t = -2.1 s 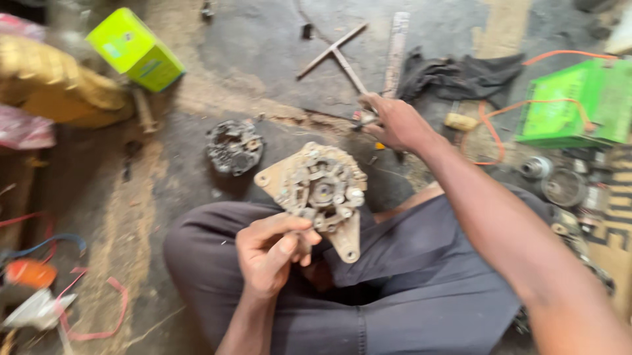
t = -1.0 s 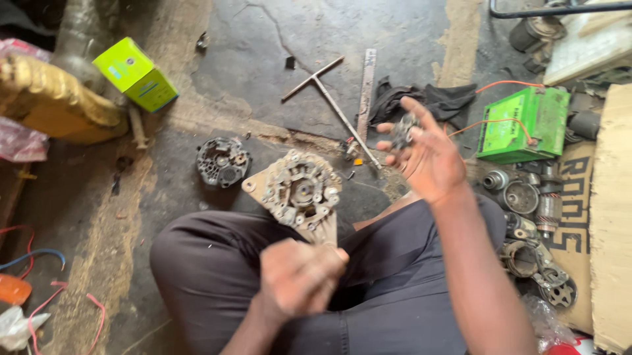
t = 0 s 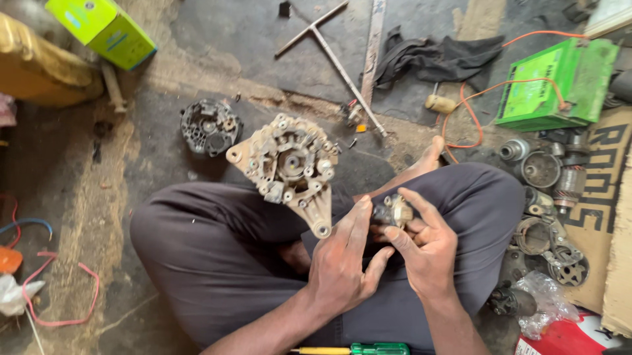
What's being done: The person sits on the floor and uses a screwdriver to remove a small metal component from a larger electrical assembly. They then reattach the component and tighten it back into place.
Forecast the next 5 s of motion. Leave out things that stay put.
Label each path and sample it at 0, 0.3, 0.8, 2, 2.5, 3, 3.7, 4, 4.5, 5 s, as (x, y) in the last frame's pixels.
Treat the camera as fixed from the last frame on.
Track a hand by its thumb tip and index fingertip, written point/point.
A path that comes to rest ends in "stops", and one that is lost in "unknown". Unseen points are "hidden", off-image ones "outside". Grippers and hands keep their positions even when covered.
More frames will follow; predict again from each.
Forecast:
small voltage regulator with brush holder: (394, 211) (396, 213) (397, 214) (400, 217) (397, 229) (379, 238) (408, 224) (383, 222) (323, 204) (316, 205)
left hand: (386, 254)/(363, 202) (384, 252)/(365, 202) (388, 251)/(365, 199) (385, 258)/(371, 205) (388, 263)/(362, 202) (371, 245)/(373, 218) (378, 266)/(351, 201) (321, 246)/(302, 229) (275, 211)/(267, 191) (285, 211)/(277, 192)
right hand: (390, 229)/(401, 193) (385, 228)/(406, 193) (385, 230)/(407, 195) (386, 232)/(413, 198) (394, 235)/(418, 215) (390, 241)/(402, 231) (393, 248)/(422, 206) (360, 242)/(400, 199) (293, 218)/(335, 183) (304, 227)/(331, 188)

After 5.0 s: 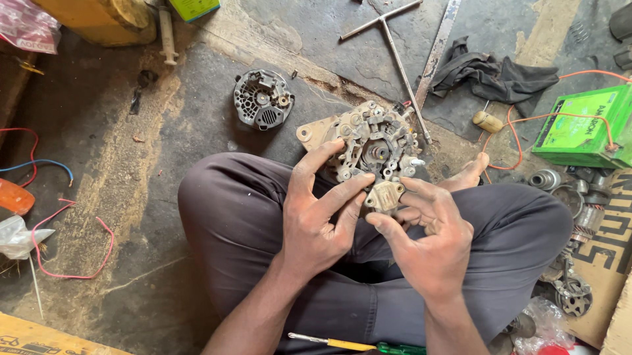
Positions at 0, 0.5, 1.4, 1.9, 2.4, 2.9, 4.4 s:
small voltage regulator with brush holder: (384, 195) (388, 192) (388, 188) (389, 196) (398, 204) (396, 205) (476, 196)
left hand: (364, 196)/(367, 176) (379, 206)/(360, 164) (375, 201)/(358, 165) (375, 203)/(339, 136) (371, 203)/(346, 132) (370, 203)/(345, 134) (368, 202)/(342, 124)
right hand: (371, 215)/(406, 181) (382, 210)/(410, 179) (384, 207)/(412, 178) (384, 213)/(413, 183) (393, 217)/(424, 191) (389, 218)/(422, 192) (506, 219)/(444, 198)

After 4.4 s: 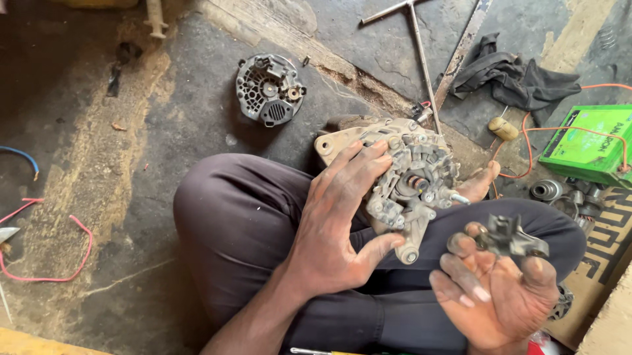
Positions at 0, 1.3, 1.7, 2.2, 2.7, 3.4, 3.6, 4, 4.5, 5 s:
beige metal alternator: (405, 177) (401, 178) (403, 177) (404, 177) (403, 178) (400, 176) (397, 175) (389, 171) (388, 177) (396, 180)
small voltage regulator with brush holder: (510, 238) (416, 227) (420, 226) (418, 226) (415, 222) (410, 217) (407, 214) (401, 212) (402, 218) (407, 221)
left hand: (400, 241)/(382, 159) (408, 245)/(379, 163) (408, 244)/(380, 163) (409, 247)/(380, 164) (407, 237)/(381, 165) (400, 232)/(381, 163) (393, 229)/(377, 163) (391, 228)/(376, 162) (403, 238)/(375, 166) (411, 256)/(380, 165)
right hand: (539, 264)/(475, 236) (403, 242)/(446, 216) (409, 239)/(444, 214) (412, 238)/(444, 210) (406, 236)/(440, 209) (406, 234)/(433, 205) (401, 228)/(431, 201) (396, 227)/(424, 200) (397, 232)/(426, 205) (400, 236)/(432, 208)

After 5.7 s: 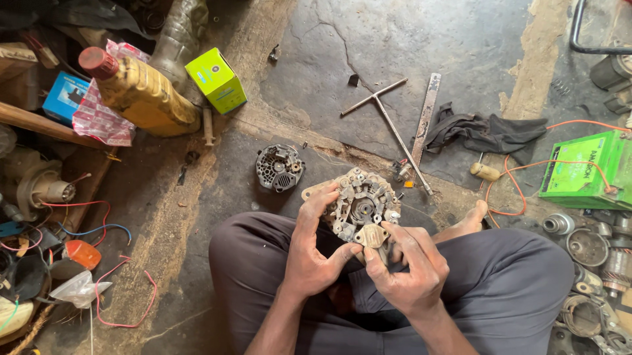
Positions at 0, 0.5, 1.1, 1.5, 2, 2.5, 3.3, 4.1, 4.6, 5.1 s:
small voltage regulator with brush holder: (371, 235) (365, 236) (500, 228) (474, 175) (456, 176) (458, 180) (453, 188) stops
metal T-handle socket wrench: (394, 129) (394, 129) (394, 129) (394, 129) (394, 129) (394, 129) (394, 129) (504, 83) (599, 123) (584, 190)
left hand: (364, 247)/(334, 192) (355, 244)/(336, 194) (354, 245)/(336, 194) (349, 241)/(333, 191) (382, 263)/(343, 225) (396, 263)/(399, 162) (356, 256)/(326, 157) (355, 255)/(332, 165) stops
right hand: (368, 246)/(389, 221) (364, 246)/(386, 226) (513, 229)/(525, 220) (474, 184)/(477, 163) (459, 186)/(467, 177) (450, 189)/(460, 178) (424, 166)/(430, 151) (486, 148)/(492, 115) outside outside/(624, 212)

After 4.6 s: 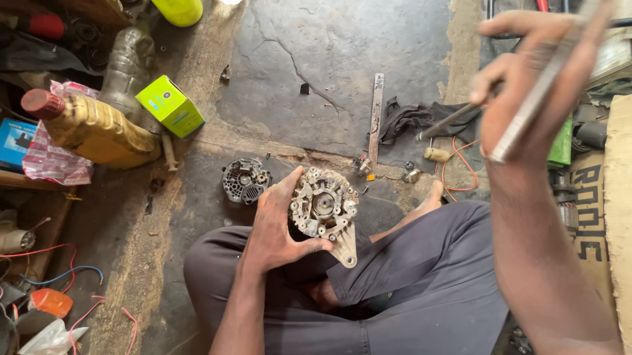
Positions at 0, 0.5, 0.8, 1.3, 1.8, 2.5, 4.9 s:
metal T-handle socket wrench: (504, 94) (500, 151) (483, 135) (458, 120) (439, 130) (461, 115) hidden
left hand: (331, 250)/(296, 169) (332, 251)/(299, 168) (332, 250)/(300, 167) (333, 249)/(300, 167) (332, 251)/(297, 169) (331, 252)/(301, 170) (355, 233)/(339, 185)
right hand: (544, 53)/(587, 1) (615, 112)/(540, 166) (578, 84)/(497, 109) (542, 48)/(500, 23) (409, 118)/(453, 78) (446, 70)/(474, 58) unknown

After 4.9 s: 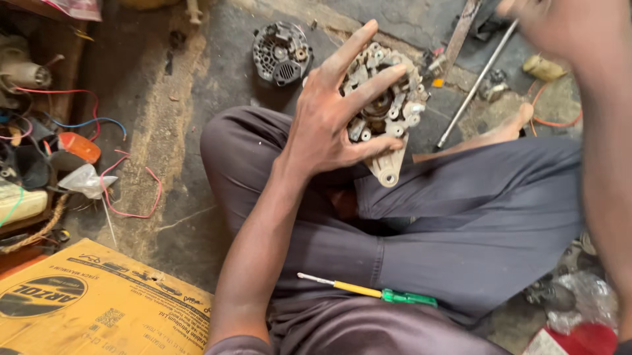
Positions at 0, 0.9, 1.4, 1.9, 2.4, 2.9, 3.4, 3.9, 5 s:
green and yellow screwdriver: (373, 293) (538, 261) outside hidden hidden hidden hidden hidden hidden
left hand: (399, 144)/(399, 72) (400, 145)/(384, 47) (392, 141)/(361, 32) (392, 138)/(368, 40) (390, 136)/(363, 46) (386, 170)/(358, 35) (385, 150)/(355, 37) (385, 152)/(358, 41) (395, 150)/(341, 37)

